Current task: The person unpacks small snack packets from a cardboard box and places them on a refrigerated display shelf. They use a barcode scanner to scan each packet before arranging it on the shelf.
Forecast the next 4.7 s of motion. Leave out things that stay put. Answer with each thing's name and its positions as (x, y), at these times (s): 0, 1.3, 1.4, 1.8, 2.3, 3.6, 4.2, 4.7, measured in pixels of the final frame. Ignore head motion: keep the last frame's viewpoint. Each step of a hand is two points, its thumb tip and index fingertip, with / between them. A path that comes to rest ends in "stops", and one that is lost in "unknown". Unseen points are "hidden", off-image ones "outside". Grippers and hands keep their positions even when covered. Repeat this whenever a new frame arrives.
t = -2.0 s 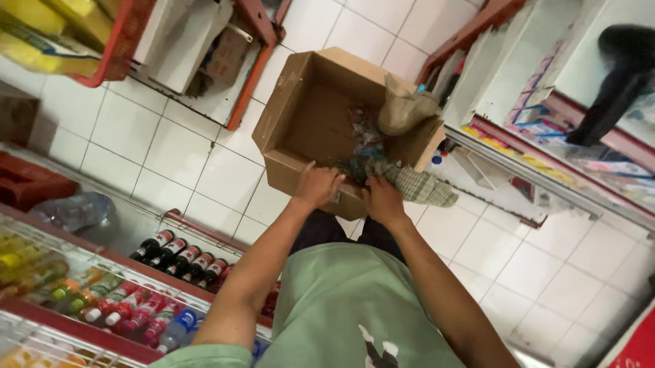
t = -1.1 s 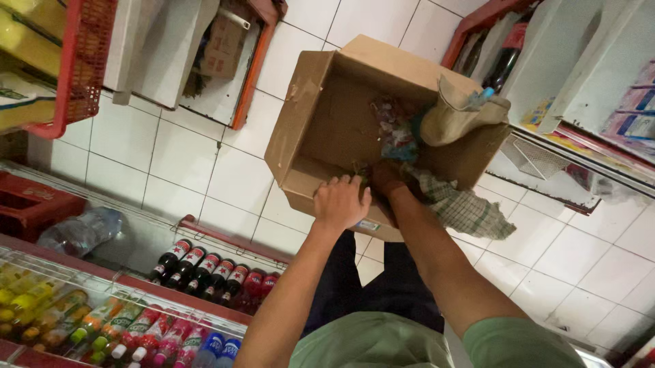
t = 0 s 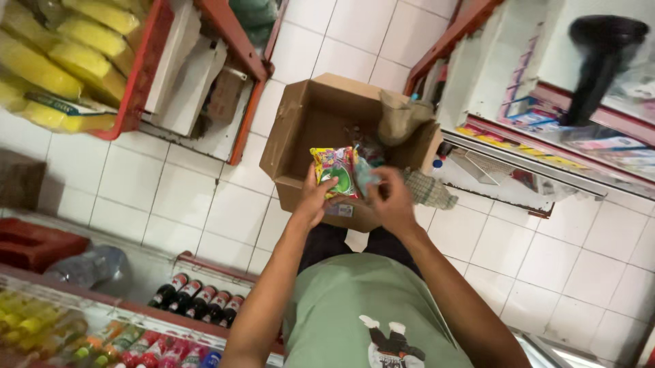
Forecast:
checkered cloth: (428, 190) (419, 173) (426, 162) (382, 201) (365, 184) (392, 203) (415, 164) (490, 202)
yellow and green snack packet: (335, 172) (368, 162) (364, 164) (322, 154) (336, 159) hidden (341, 156) (447, 190)
small blue pudding packet: (364, 174) (390, 160) (389, 160) (350, 156) (366, 151) (350, 182) (366, 187) (362, 162)
left hand: (338, 179)/(327, 159) (382, 177)/(379, 156) (381, 184)/(376, 157) (344, 167)/(333, 151) (353, 188)/(345, 155) (337, 179)/(340, 157) (338, 177)/(358, 167) (337, 162)/(353, 151)
right hand: (369, 185)/(374, 173) (384, 222)/(390, 209) (391, 212)/(402, 181) (372, 230)/(362, 205) (348, 212)/(359, 182) (383, 215)/(392, 195) (404, 184)/(402, 177) (463, 199)/(472, 188)

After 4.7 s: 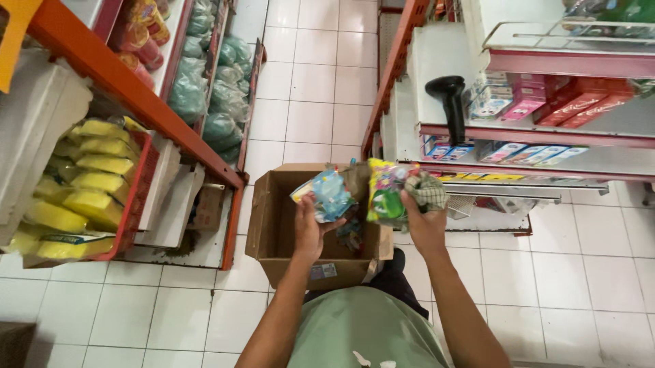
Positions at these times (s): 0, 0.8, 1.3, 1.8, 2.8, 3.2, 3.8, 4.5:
checkered cloth: (427, 192) (332, 212) (357, 217) (396, 212) (374, 232) stops
black barcode scanner: (450, 102) (450, 102) (450, 102) (450, 102) (450, 102) (450, 102) (464, 135) (395, 177)
yellow and green snack packet: (389, 191) (299, 198) (324, 205) (329, 216) hidden hidden hidden (319, 203)
small blue pudding packet: (324, 195) hidden hidden hidden (400, 171) (409, 163) (384, 167) (359, 186)
left hand: (304, 198)/(316, 191) (291, 208)/(303, 197) (329, 212)/(321, 203) (317, 212)/(321, 210) (399, 187)/(395, 172) (406, 175)/(402, 162) (382, 176)/(379, 167) (306, 204)/(321, 198)
right hand: (402, 193)/(405, 184) (313, 247)/(306, 213) (346, 226)/(345, 214) (379, 226)/(379, 207) (413, 217)/(427, 181) (456, 163)/(462, 155) (438, 180)/(437, 157) (375, 195)/(383, 172)

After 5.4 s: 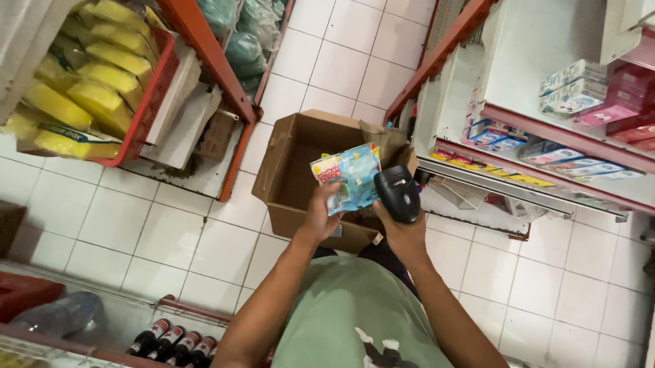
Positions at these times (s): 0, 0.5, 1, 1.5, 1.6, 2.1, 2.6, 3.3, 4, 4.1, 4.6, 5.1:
black barcode scanner: (397, 194) (406, 208) (389, 222) (420, 189) (441, 187) (419, 192) (429, 187) (425, 200) (417, 211) (435, 206) (483, 214) (510, 231)
yellow and green snack packet: (341, 162) (325, 156) (329, 154) (342, 178) (337, 184) (376, 182) (373, 172) (365, 159) (371, 162) (377, 166) (433, 188) (450, 186)
small blue pudding packet: (349, 178) (356, 170) (359, 172) (373, 190) (389, 181) (399, 168) (369, 166) (325, 162) (331, 162) (336, 162) (381, 172) (454, 167)
left hand: (337, 183)/(348, 171) (345, 191)/(347, 169) (348, 191)/(351, 170) (359, 208)/(356, 180) (348, 194)/(347, 181) (349, 180)/(373, 176) (364, 183)/(367, 172) (372, 183)/(351, 154) (376, 185)/(357, 154) (380, 190)/(362, 157) (404, 205)/(391, 166) (412, 189)/(428, 189)
right hand: (376, 207)/(385, 197) (389, 223)/(394, 212) (377, 242)/(380, 226) (397, 198)/(408, 187) (414, 192)/(429, 178) (402, 202)/(421, 190) (397, 196)/(409, 182) (400, 211)/(400, 208) (394, 221)/(397, 215) (407, 216)/(412, 204) (439, 211)/(454, 202) (468, 232)/(504, 225)

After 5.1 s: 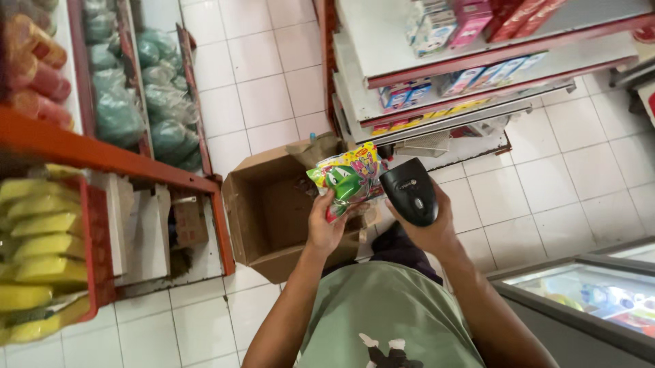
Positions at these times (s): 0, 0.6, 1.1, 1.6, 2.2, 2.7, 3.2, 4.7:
black barcode scanner: (410, 192) (506, 163) outside outside outside outside outside outside
yellow and green snack packet: (348, 178) (477, 126) outside outside outside outside stops
small blue pudding packet: (345, 160) (432, 106) (556, 53) outside outside outside outside outside
left hand: (329, 193)/(345, 184) (431, 158)/(421, 123) (512, 84)/(537, 25) outside outside outside outside outside
right hand: (390, 207)/(418, 183) (479, 176)/(488, 161) (620, 64)/(650, 32) outside outside outside outside outside

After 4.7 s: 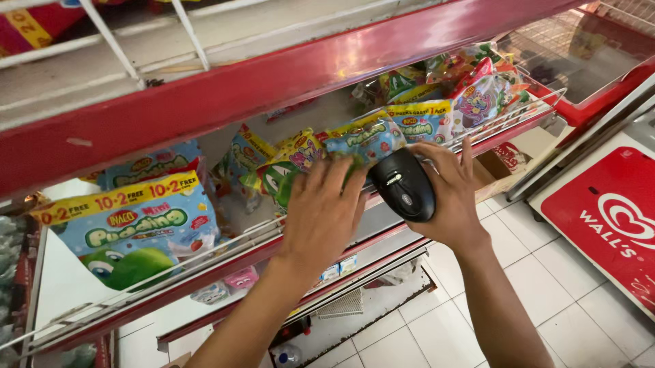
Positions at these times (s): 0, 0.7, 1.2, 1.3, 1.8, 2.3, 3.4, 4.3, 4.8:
black barcode scanner: (402, 185) (395, 187) (366, 245) (327, 265) (247, 344) outside outside outside outside
small blue pudding packet: (363, 140) (358, 144) (346, 135) stops
pink and red snack packet: hidden hidden hidden hidden hidden outside (202, 361) outside outside
left hand: (364, 199)/(363, 166) (361, 210)/(350, 193) (325, 251)/(322, 239) (293, 274)/(288, 270) outside outside (239, 348)/(241, 349) outside outside
right hand: (404, 207)/(406, 164) (387, 213)/(395, 163) (348, 255)/(350, 221) (317, 282)/(316, 250) (259, 346)/(257, 337) outside/(261, 363) outside outside outside

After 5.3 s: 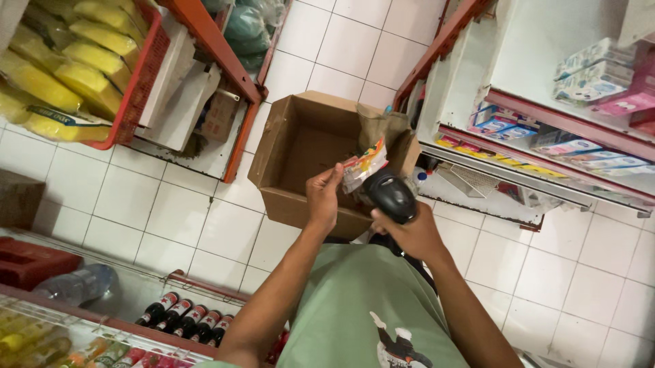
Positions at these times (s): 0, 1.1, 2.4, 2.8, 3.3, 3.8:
black barcode scanner: (390, 197) (499, 177) outside outside stops
pink and red snack packet: (364, 166) (435, 168) outside outside outside outside
left hand: (340, 165)/(352, 161) (388, 161)/(401, 161) (583, 189)/(596, 178) (587, 233)/(599, 220) outside outside
right hand: (376, 215)/(379, 215) (458, 202)/(461, 188) outside outside outside outside

